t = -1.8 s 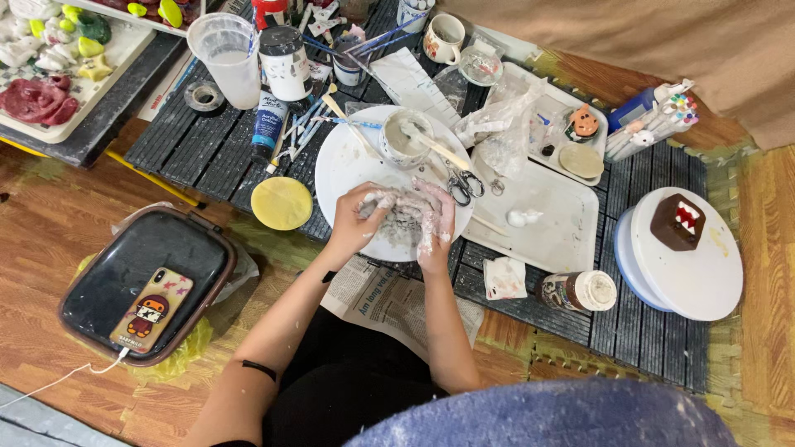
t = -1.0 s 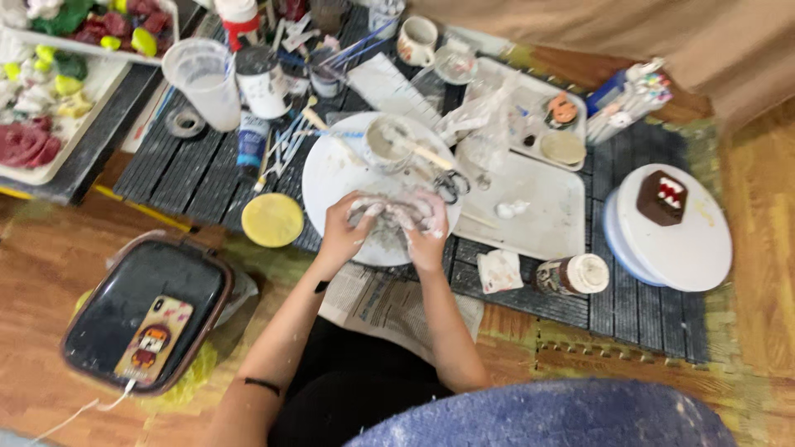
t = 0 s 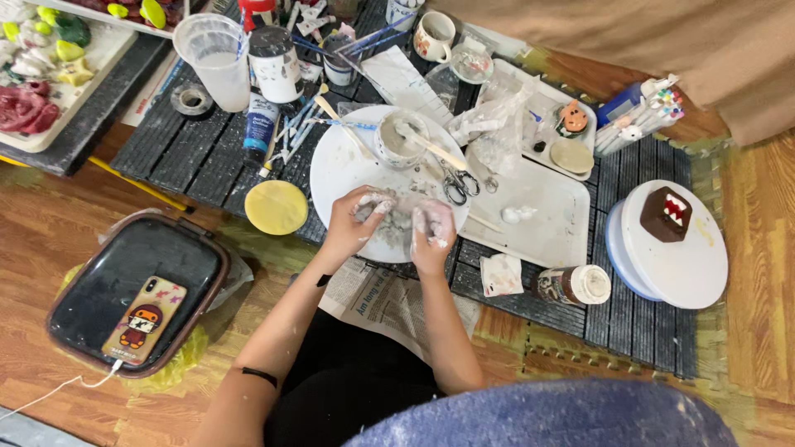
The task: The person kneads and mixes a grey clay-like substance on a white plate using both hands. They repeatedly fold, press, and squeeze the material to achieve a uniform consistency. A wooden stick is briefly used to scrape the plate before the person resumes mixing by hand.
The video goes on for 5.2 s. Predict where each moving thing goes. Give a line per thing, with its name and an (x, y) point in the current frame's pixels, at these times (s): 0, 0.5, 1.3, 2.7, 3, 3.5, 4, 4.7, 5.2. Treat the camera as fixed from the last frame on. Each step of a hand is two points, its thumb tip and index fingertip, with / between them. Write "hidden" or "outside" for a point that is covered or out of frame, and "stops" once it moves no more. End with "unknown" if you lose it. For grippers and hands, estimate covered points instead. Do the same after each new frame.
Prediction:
left hand: (385, 209)/(389, 200) (378, 202)/(381, 181) (395, 216)/(397, 194) (397, 234)/(396, 211) (394, 229)/(388, 216) (375, 210)/(379, 202) (371, 206)/(381, 179) (368, 207)/(377, 179) (382, 212)/(374, 182)
right hand: (417, 208)/(423, 200) (419, 209)/(439, 204) (443, 188)/(458, 176) (450, 211)/(444, 192) (437, 210)/(426, 193) (438, 210)/(431, 193) (410, 202)/(439, 177) (423, 199)/(440, 181) (416, 203)/(454, 179)

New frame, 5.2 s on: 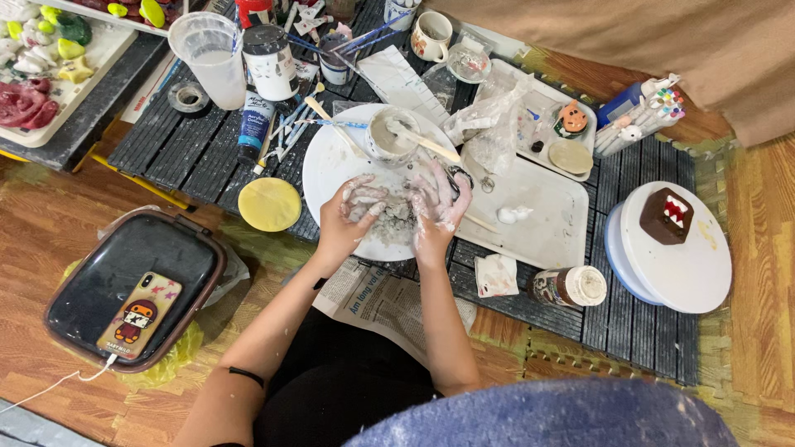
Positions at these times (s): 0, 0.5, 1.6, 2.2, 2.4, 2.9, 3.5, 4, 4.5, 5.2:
grey clay: (393, 216) (392, 212) (394, 212) (395, 212) (395, 211) (397, 212) (386, 214) (388, 203) stops
left hand: (382, 207)/(375, 177) (384, 220)/(391, 202) (386, 227)/(385, 215) (372, 205)/(368, 209) (353, 203)/(360, 210) (380, 207)/(373, 208) (328, 196)/(302, 159) (321, 199)/(316, 162) (322, 199)/(320, 167) (386, 208)/(379, 183)
right hand: (416, 199)/(455, 175) (413, 212)/(441, 182) (415, 207)/(436, 197) (452, 203)/(442, 208) (449, 195)/(437, 191) (468, 214)/(439, 226) (366, 231)/(379, 194) (367, 210)/(374, 198) (364, 206)/(374, 206) (390, 193)/(401, 179)

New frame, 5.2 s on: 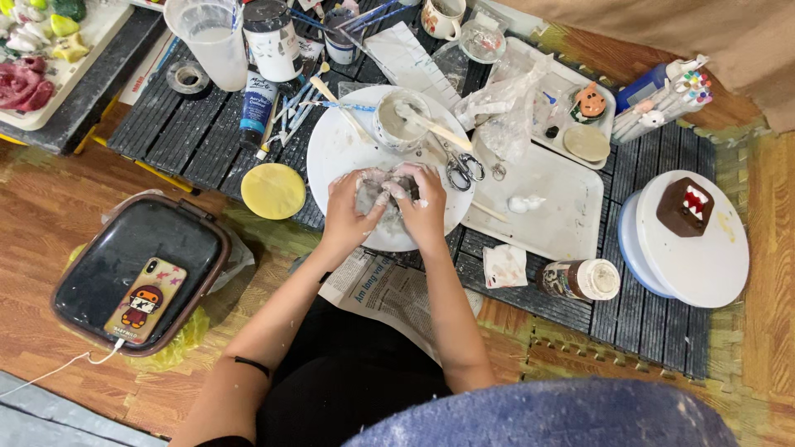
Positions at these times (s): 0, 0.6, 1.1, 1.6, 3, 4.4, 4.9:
left hand: (385, 202)/(378, 175) (382, 203)/(383, 183) (377, 200)/(380, 182) (375, 204)/(378, 188) (386, 207)/(394, 187) (364, 223)/(366, 188) (366, 220)/(370, 191)
right hand: (390, 185)/(401, 171) (395, 185)/(400, 172) (394, 185)/(400, 183) (404, 184)/(401, 179) (408, 211)/(423, 186) (428, 219)/(438, 201) (425, 215)/(419, 201)

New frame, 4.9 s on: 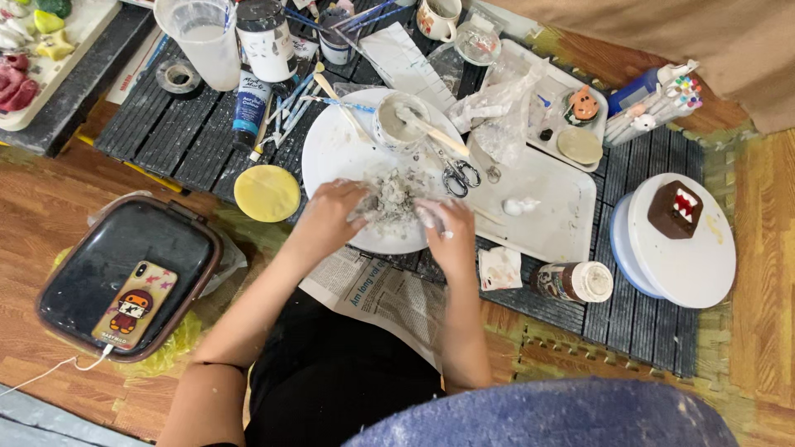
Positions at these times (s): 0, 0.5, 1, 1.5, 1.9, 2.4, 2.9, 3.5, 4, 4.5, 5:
left hand: (365, 222)/(370, 193) (387, 221)/(386, 181) (387, 221)/(377, 175) (387, 212)/(370, 181) (384, 210)/(367, 181) (386, 214)/(367, 175) (369, 197)/(370, 172) (375, 209)/(377, 176) (370, 206)/(370, 177) (377, 217)/(371, 182) (373, 221)/(365, 180)
right hand: (424, 218)/(418, 203) (416, 197)/(420, 156) (392, 216)/(396, 182) (390, 203)/(389, 181) (389, 196)/(390, 180) (393, 194)/(394, 180) (425, 195)/(422, 178) (398, 218)/(404, 189) (411, 204)/(406, 187) (411, 200)/(410, 189) (382, 194)/(383, 185)

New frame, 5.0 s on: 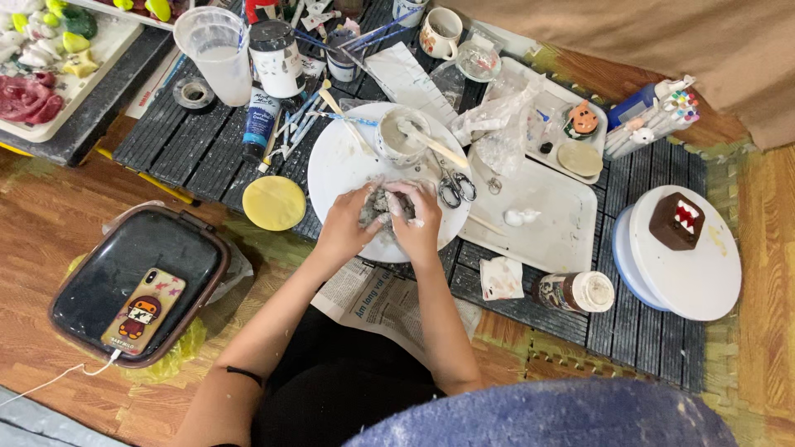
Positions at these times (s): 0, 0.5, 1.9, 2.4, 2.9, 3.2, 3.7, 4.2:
grey clay: (388, 206) (386, 205) (450, 202) (443, 202) (445, 200) (423, 198) (424, 205) (438, 199)
left hand: (381, 224)/(373, 183) (386, 224)/(382, 190) (425, 234)/(420, 195) (393, 237)/(371, 187) (400, 220)/(392, 175) (410, 223)/(415, 194) (390, 250)/(377, 228) (418, 225)/(414, 196)
right hand: (390, 197)/(391, 187) (397, 191)/(395, 176) (484, 190)/(466, 202) (479, 186)/(463, 198) (487, 172)/(473, 182) (448, 160)/(437, 160) (454, 205)/(459, 188) (465, 190)/(452, 179)

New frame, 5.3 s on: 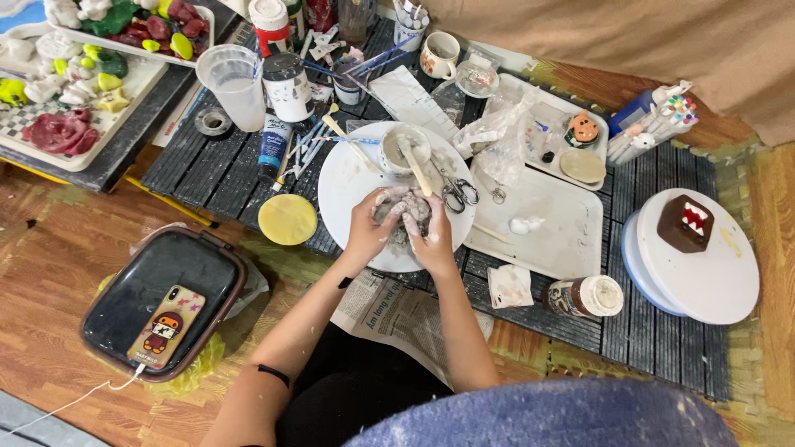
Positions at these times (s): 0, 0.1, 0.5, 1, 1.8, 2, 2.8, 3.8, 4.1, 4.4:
left hand: (397, 211)/(401, 192) (397, 209)/(400, 190) (395, 210)/(396, 203) (410, 233)/(411, 198) (388, 207)/(391, 184) (394, 210)/(396, 191) (375, 202)/(380, 182) (390, 207)/(386, 180) (394, 208)/(389, 184) (396, 212)/(390, 187)
right hand: (405, 216)/(419, 195) (403, 220)/(414, 192) (402, 220)/(411, 202) (420, 210)/(427, 191) (408, 213)/(412, 196) (415, 210)/(417, 195) (410, 217)/(418, 213) (424, 204)/(422, 198) (417, 210)/(422, 198) (429, 205)/(431, 199)

